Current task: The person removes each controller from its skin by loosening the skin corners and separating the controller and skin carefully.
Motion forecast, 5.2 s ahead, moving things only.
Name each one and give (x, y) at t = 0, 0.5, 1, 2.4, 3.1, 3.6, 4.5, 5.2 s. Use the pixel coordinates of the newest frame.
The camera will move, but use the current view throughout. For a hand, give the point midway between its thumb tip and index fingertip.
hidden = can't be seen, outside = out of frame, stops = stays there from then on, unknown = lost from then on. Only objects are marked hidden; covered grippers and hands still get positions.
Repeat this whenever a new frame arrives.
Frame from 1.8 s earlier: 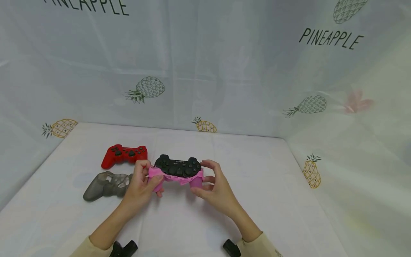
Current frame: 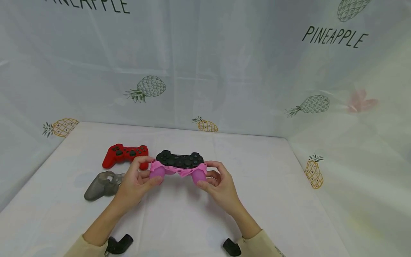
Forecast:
black game controller: (179, 161) (180, 163) (188, 168) (193, 172) stops
pink silicone controller skin: (179, 171) (180, 172) (188, 175) (192, 180) stops
left hand: (156, 171) (160, 177) (168, 182) (172, 186) stops
right hand: (201, 175) (202, 180) (208, 185) (212, 189) stops

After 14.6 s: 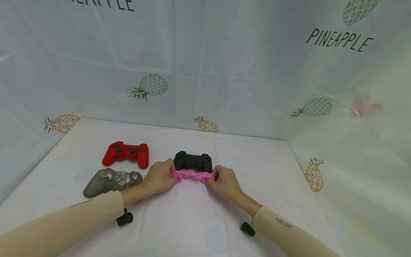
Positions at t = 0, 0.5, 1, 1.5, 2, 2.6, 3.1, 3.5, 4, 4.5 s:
pink silicone controller skin: (193, 175) (194, 178) (194, 183) (195, 184) (195, 185) (195, 187) stops
left hand: (174, 177) (176, 179) (176, 182) (179, 181) (182, 182) (182, 182) (181, 182) (179, 180) (182, 182) (178, 178)

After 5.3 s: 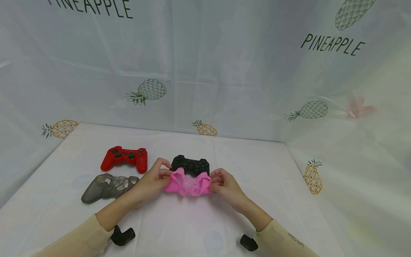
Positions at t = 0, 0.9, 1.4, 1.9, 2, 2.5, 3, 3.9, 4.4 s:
pink silicone controller skin: (189, 185) (188, 184) (186, 185) (187, 185) (187, 184) (188, 182) (189, 180) (201, 181) (217, 177)
left hand: (170, 175) (171, 176) (170, 177) (172, 177) (171, 177) (168, 173) (171, 177) (180, 181) (200, 178)
right hand: (210, 185) (209, 186) (207, 185) (206, 182) (205, 181) (210, 178) (210, 179) (220, 183) (237, 179)

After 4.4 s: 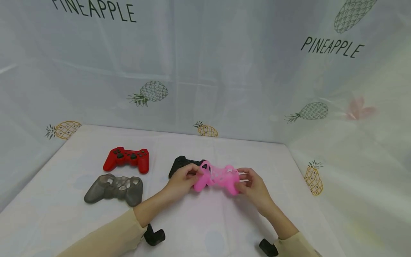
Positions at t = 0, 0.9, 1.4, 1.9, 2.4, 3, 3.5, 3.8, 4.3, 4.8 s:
pink silicone controller skin: (218, 177) (249, 183) (253, 187) stops
left hand: (201, 178) (236, 185) (241, 191) (237, 191) (230, 182) (195, 160) (180, 159) (178, 161) (178, 165) (178, 167)
right hand: (237, 180) (268, 185) (272, 186) (271, 189) (269, 181) (247, 174) (223, 171) (212, 170) (206, 171) (204, 172)

